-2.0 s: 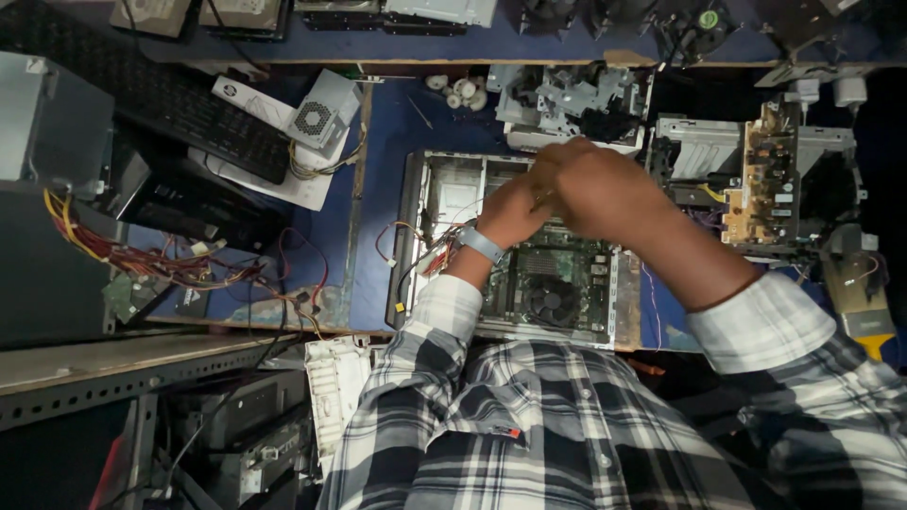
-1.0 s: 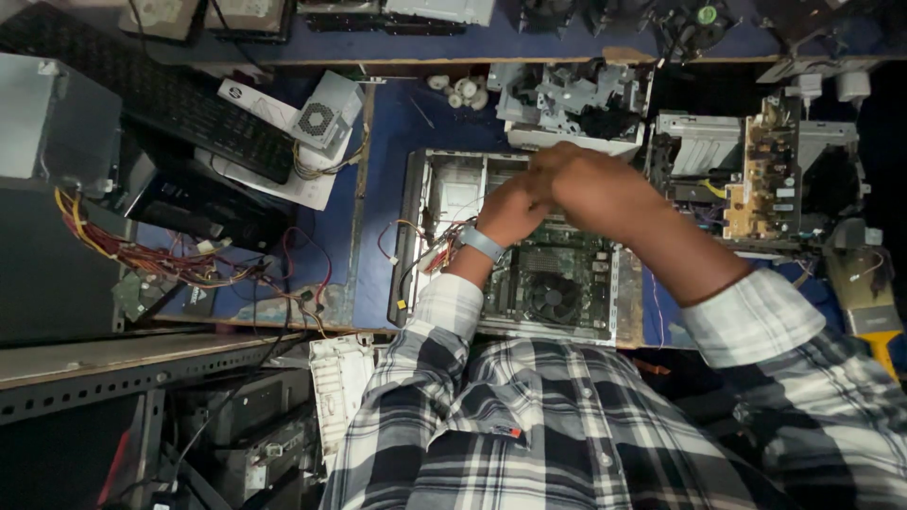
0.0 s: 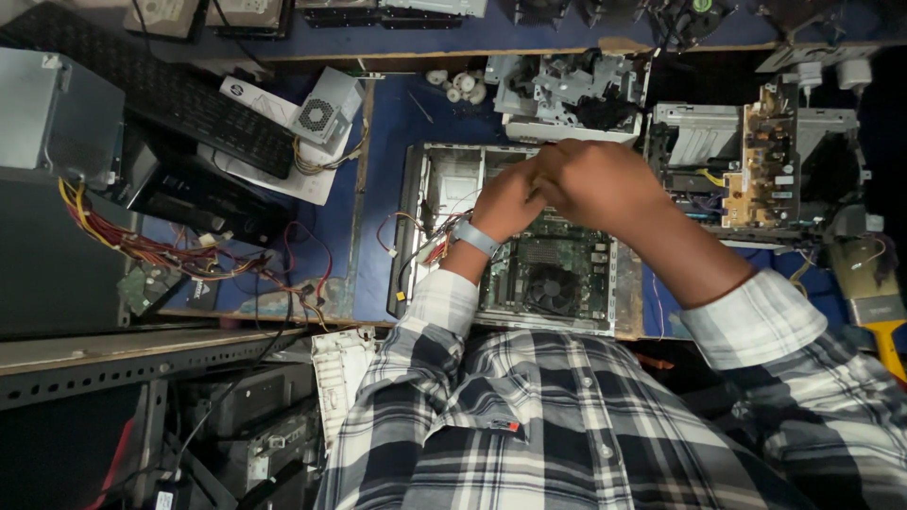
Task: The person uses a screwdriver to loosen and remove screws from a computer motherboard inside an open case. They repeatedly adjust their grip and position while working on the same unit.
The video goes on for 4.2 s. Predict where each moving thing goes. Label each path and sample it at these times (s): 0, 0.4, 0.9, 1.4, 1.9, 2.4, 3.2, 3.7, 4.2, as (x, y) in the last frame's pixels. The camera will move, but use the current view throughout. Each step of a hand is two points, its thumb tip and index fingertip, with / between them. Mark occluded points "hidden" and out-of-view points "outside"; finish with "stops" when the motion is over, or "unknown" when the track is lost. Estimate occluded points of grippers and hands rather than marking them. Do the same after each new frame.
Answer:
yellow-handled screwdriver: (537, 191) (601, 187) (798, 338) (841, 331) (772, 306) (762, 279) (633, 188) stops
left hand: (551, 190)/(549, 167) (550, 210)/(550, 191) (519, 210)/(519, 207) (522, 208)/(520, 202) (534, 177)/(535, 174) (550, 209)/(555, 195) (611, 215)/(613, 206) stops
right hand: (542, 183)/(546, 169) (618, 194)/(626, 169) (891, 371)/outside outside (841, 319)/(857, 308) (831, 293)/(848, 282) (645, 188)/(651, 162) (648, 188)/(653, 164) (644, 192)/(647, 170)

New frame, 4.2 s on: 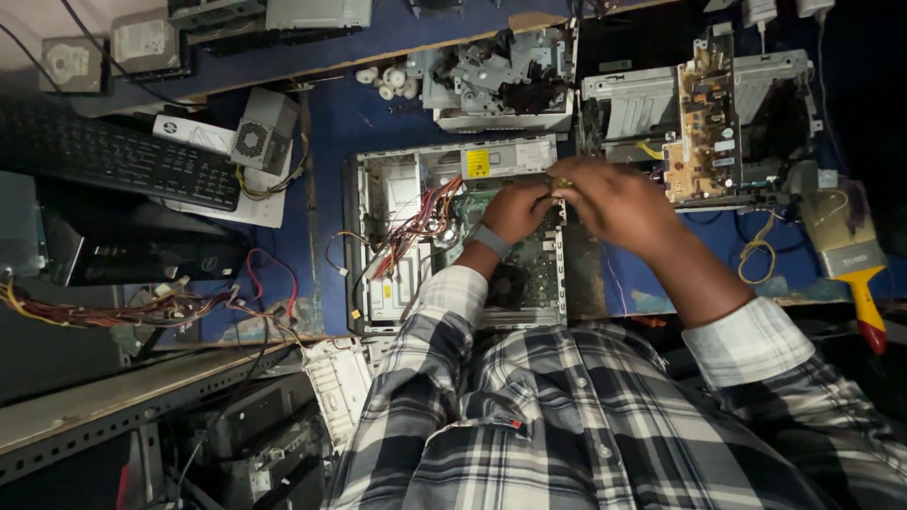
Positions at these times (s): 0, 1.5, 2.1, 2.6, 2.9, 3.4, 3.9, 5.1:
yellow-handled screwdriver: (560, 184) (565, 194) (576, 206) (570, 203) (565, 201) (562, 196) (595, 183) (568, 192)
left hand: (553, 202)/(558, 190) (550, 215)/(540, 200) (578, 214)/(578, 191) (560, 197)/(556, 195) (569, 297)/(562, 279) (572, 304)/(565, 281) (570, 304)/(563, 287) (568, 306)/(562, 291)
right hand: (559, 193)/(557, 171) (590, 173)/(593, 198) (577, 165)/(595, 202) (558, 201)/(580, 194) (603, 216)/(575, 191) (586, 176)/(569, 154) (594, 156)/(619, 154) (586, 176)/(575, 158)

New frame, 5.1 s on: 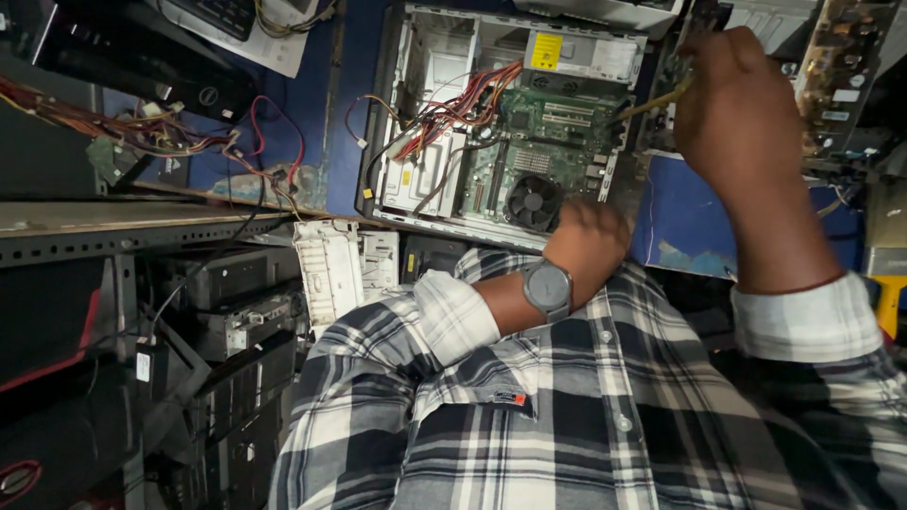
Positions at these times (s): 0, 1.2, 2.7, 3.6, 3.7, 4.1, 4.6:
yellow-handled screwdriver: (666, 98) (665, 115) (624, 128) (640, 104) (642, 102) (650, 90) (827, 174)
left hand: (604, 237)/(601, 220) (602, 241)/(602, 220) (630, 116)/(636, 103) (631, 111)/(641, 92) (630, 111)/(640, 99) (627, 108)/(643, 89) (584, 128)/(590, 121)
right hand: (696, 81)/(693, 52) (705, 92)/(733, 95) (617, 69)/(639, 52) (650, 100)/(668, 65) (651, 100)/(659, 56) (646, 102)/(670, 46) (859, 187)/outside

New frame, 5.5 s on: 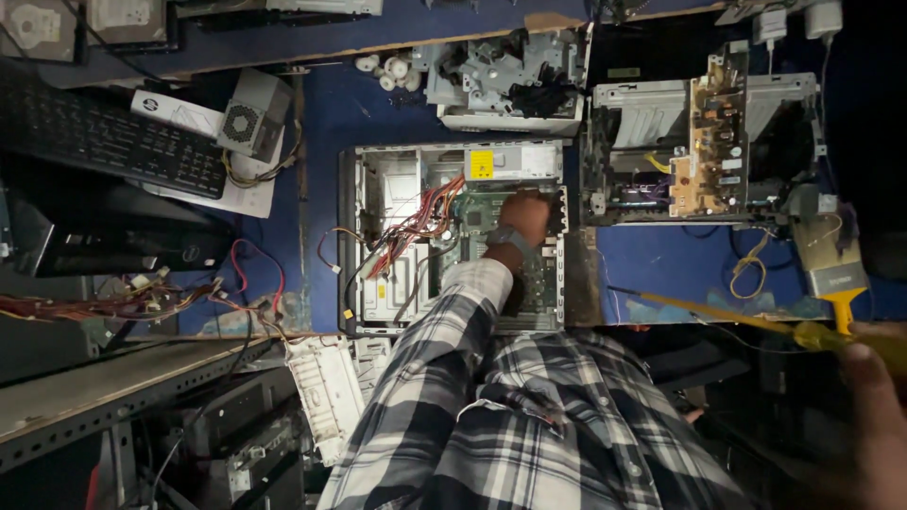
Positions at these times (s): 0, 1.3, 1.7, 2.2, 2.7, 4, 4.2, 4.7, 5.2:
yellow-handled screwdriver: (787, 330) (761, 321) (703, 338) (588, 311) (571, 308) (550, 327) (571, 312) (570, 324) (573, 326)
left hand: (540, 217)/(544, 208) (490, 178)/(488, 170) (536, 259)/(537, 236) (552, 321)/(561, 305) (543, 315)/(549, 307) (550, 336)/(557, 316) (550, 317)/(555, 309) (556, 324)/(567, 311) (560, 325)/(574, 312)
right hand: (844, 348)/(856, 337) (798, 337)/(843, 332) (737, 358)/(786, 340) (589, 334)/(605, 299) (568, 331)/(579, 299) (557, 334)/(563, 345) (528, 311)/(549, 322) (569, 356)/(594, 344) (562, 366)/(593, 343)

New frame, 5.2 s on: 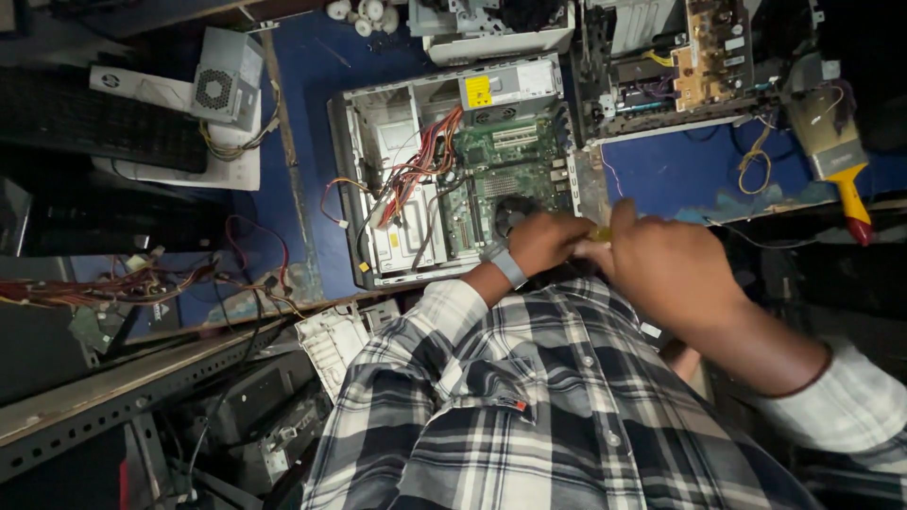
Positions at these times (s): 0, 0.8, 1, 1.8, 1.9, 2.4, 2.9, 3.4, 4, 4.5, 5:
yellow-handled screwdriver: (599, 234) (585, 238) (581, 239) (586, 233) (580, 238) (586, 243) (584, 245) (577, 251) (601, 234) (626, 226) (677, 222)
left hand: (581, 244)/(593, 229) (575, 246)/(583, 232) (574, 244)/(577, 227) (587, 242)/(584, 223) (588, 246)/(595, 228) (578, 247)/(584, 233) (576, 246)/(582, 233) (573, 251)/(579, 231) (553, 235)/(562, 216) (530, 230)/(539, 212) (566, 237)/(574, 231)
right hand: (602, 263)/(629, 235) (605, 261)/(578, 245) (589, 253)/(579, 219) (602, 251)/(618, 230) (606, 249)/(588, 220) (595, 270)/(602, 230) (594, 263)/(582, 219) (583, 259)/(578, 233) (610, 249)/(613, 214) (645, 241)/(654, 208) (722, 240)/(748, 193)

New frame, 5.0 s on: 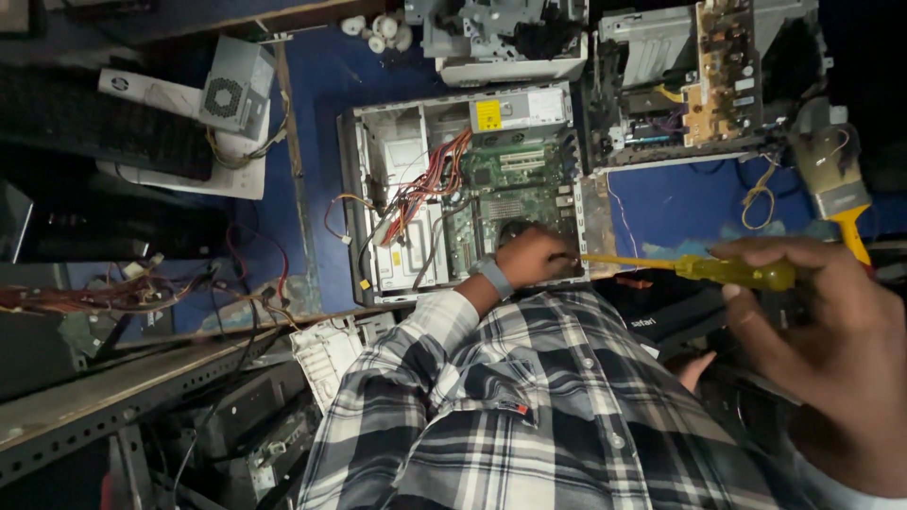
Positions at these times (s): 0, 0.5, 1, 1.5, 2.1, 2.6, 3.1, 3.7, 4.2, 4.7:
yellow-handled screwdriver: (687, 266) (741, 242) (728, 255) (683, 254) (514, 260) (483, 258) (481, 262) hidden hidden (471, 275)
left hand: (569, 263)/(577, 258) (509, 129)/(511, 111) (492, 114)/(491, 95) (519, 236)/(522, 206) (490, 274)/(494, 264) (464, 274)/(470, 261) (463, 274)/(468, 262) (451, 289)/(452, 271) (459, 284)/(454, 266) (460, 280)/(454, 266)
right hand: (733, 288)/(761, 245) (793, 280)/(835, 244) (774, 281)/(808, 258) (729, 278)/(759, 253) (519, 273)/(519, 242) (485, 274)/(483, 241) (483, 279)/(477, 248) (428, 285)/(473, 286) (433, 282)/(466, 291) (438, 302)/(454, 291)

